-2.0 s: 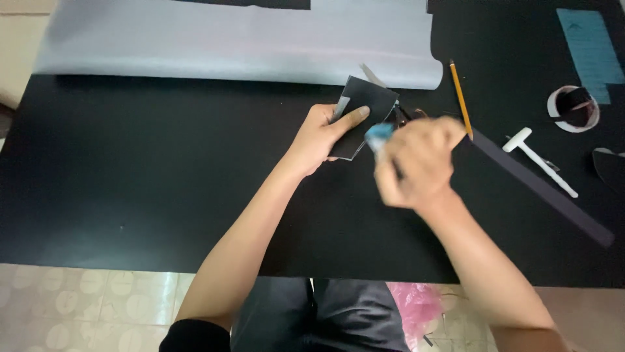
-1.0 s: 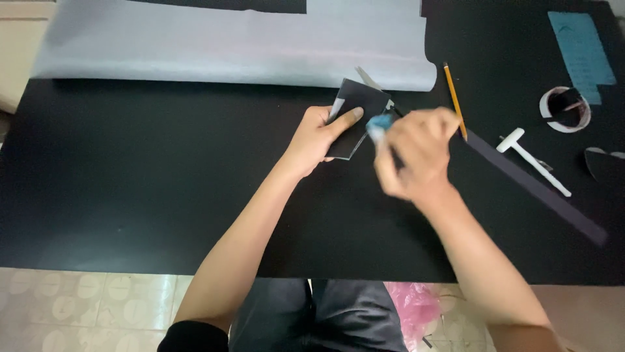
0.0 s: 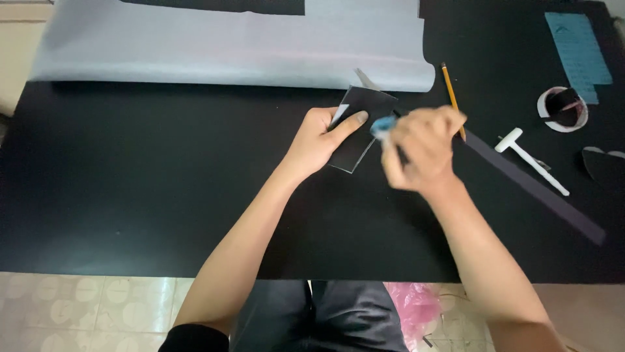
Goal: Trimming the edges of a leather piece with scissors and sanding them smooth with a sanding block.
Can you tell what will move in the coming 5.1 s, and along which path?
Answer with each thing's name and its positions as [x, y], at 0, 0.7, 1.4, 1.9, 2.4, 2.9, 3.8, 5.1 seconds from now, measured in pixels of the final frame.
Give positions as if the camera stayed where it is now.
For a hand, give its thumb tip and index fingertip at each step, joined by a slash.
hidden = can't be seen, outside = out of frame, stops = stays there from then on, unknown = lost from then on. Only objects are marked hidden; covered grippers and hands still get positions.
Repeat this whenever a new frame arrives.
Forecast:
black leather piece: [360, 126] [359, 129] [357, 127] [357, 123] [350, 108] [352, 112] [353, 116] [358, 125]
small folded blue sandpaper: [383, 128] [367, 143] [389, 132] [367, 149] [383, 143] [328, 226] [383, 129] [395, 112]
left hand: [363, 117]/[352, 140] [359, 111]/[353, 135] [359, 114]/[347, 141] [361, 115]/[351, 138] [353, 105]/[348, 125] [355, 108]/[344, 131] [358, 109]/[351, 131] [369, 120]/[359, 139]
right hand: [389, 140]/[391, 142] [382, 152]/[379, 155] [397, 145]/[399, 149] [381, 160]/[375, 161] [390, 149]/[394, 98] [337, 223]/[333, 220] [380, 142]/[382, 146] [405, 120]/[400, 126]

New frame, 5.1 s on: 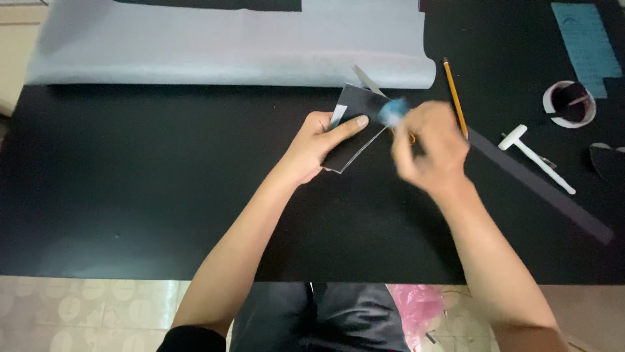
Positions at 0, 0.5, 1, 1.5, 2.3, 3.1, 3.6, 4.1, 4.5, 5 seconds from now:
small folded blue sandpaper: [394, 112] [402, 108] [412, 96] [358, 149] [367, 140] [375, 128] [389, 114] [397, 113] [380, 127] [405, 102]
left hand: [366, 120]/[356, 140] [361, 114]/[348, 137] [360, 114]/[347, 135] [356, 113]/[348, 133] [354, 111]/[346, 131] [354, 110]/[345, 132] [362, 116]/[351, 135] stops
right hand: [403, 120]/[398, 127] [405, 120]/[402, 127] [417, 109]/[412, 112] [366, 154]/[363, 160] [370, 152]/[368, 153] [378, 139]/[377, 143] [392, 125]/[391, 131] [397, 124]/[398, 130] [381, 136]/[384, 140] [405, 114]/[408, 119]

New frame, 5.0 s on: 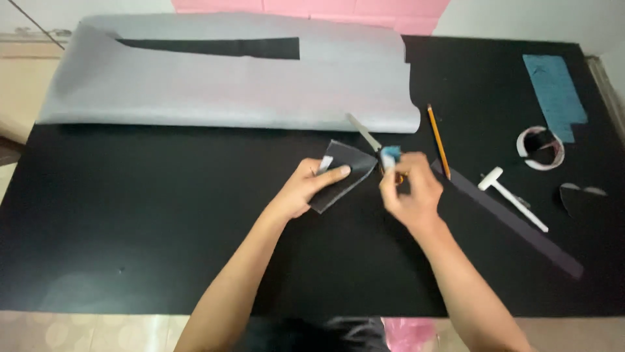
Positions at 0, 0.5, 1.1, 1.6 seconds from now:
small folded blue sandpaper: [391, 156] [368, 180] [408, 136] hidden
left hand: [354, 170]/[342, 185] [350, 168]/[341, 183] [342, 160]/[335, 178] [338, 160]/[345, 160]
right hand: [391, 167]/[393, 172] [368, 188]/[371, 193] [409, 146]/[408, 150] [400, 153]/[388, 154]

